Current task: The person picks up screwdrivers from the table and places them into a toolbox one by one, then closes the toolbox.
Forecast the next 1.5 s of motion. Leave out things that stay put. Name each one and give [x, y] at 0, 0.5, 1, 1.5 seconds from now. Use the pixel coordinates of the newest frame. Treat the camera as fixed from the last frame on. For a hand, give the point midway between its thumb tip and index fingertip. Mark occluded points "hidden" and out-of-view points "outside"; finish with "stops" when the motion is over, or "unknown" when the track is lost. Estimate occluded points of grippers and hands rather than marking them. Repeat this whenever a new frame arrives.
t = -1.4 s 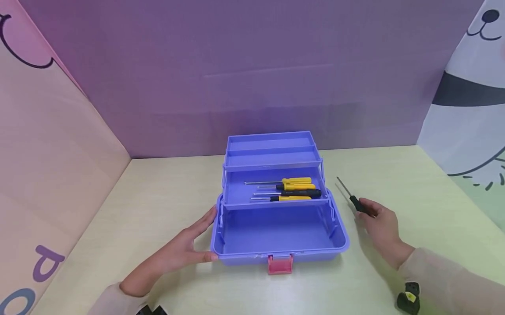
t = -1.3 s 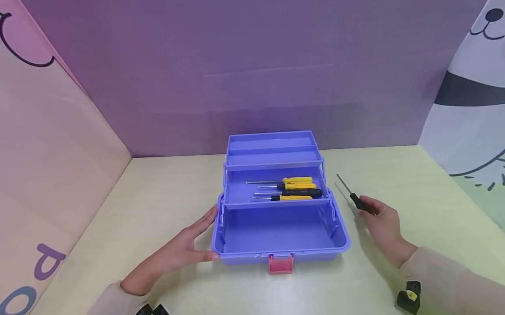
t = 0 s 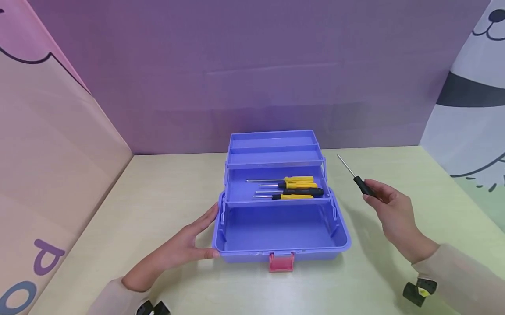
black-handled screwdriver: [357, 179] [347, 182] [334, 184] [315, 186]
right hand: [351, 186] [343, 188] [333, 190] [318, 191]

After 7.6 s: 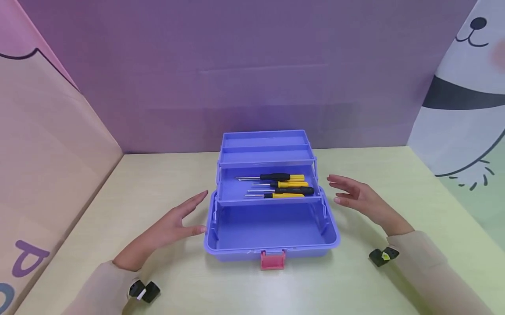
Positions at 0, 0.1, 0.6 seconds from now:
left hand: [202, 208] [201, 205] [201, 192]
right hand: [322, 187] [321, 186] [310, 183]

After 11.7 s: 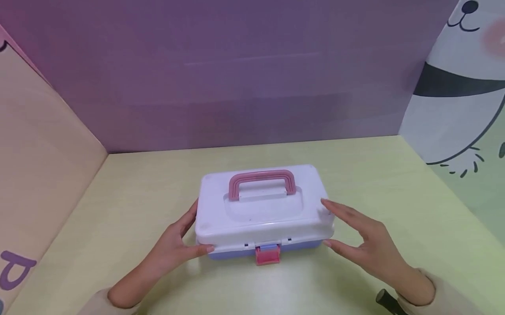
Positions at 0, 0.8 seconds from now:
right hand: [316, 223] [280, 260]

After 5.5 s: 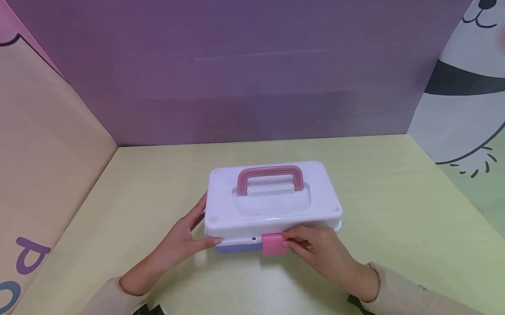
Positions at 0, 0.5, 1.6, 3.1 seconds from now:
right hand: [276, 241] [277, 241] [268, 228] [271, 217]

